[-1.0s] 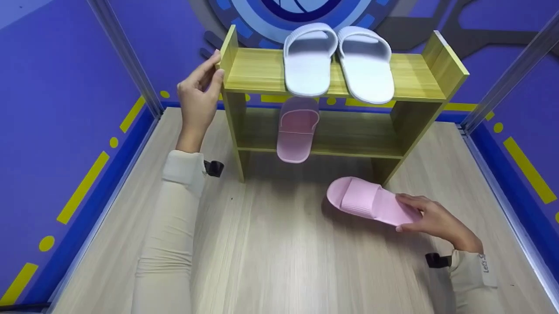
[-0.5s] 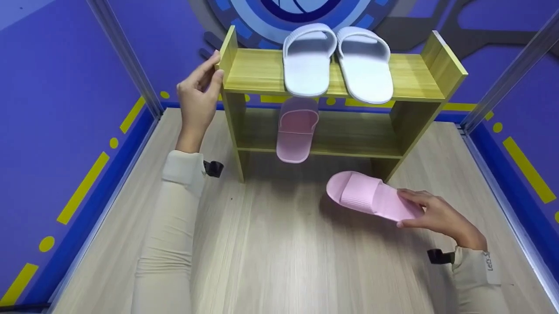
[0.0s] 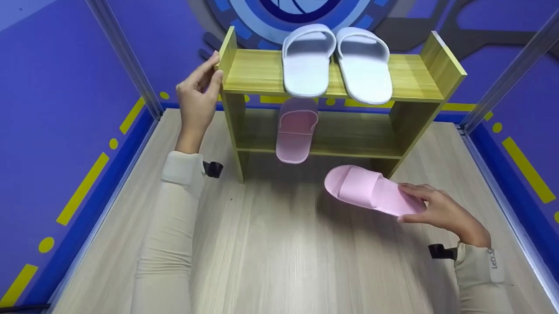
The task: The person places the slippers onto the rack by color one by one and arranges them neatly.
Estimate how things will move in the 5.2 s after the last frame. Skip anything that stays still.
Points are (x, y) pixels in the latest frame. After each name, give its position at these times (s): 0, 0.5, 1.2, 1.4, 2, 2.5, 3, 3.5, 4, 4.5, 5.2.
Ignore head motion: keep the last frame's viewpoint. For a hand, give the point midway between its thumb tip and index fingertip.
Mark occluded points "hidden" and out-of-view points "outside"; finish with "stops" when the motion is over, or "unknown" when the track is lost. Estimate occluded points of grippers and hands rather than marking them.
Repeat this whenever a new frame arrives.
pink slipper: (373, 191) (374, 184) (374, 174) (372, 170) (367, 160) (362, 149) (356, 139) (352, 137) (350, 137) (348, 140) (342, 136)
right hand: (401, 206) (403, 199) (403, 192) (400, 189) (393, 182) (384, 172) (372, 168) (365, 165) (361, 163) (359, 168) (349, 171)

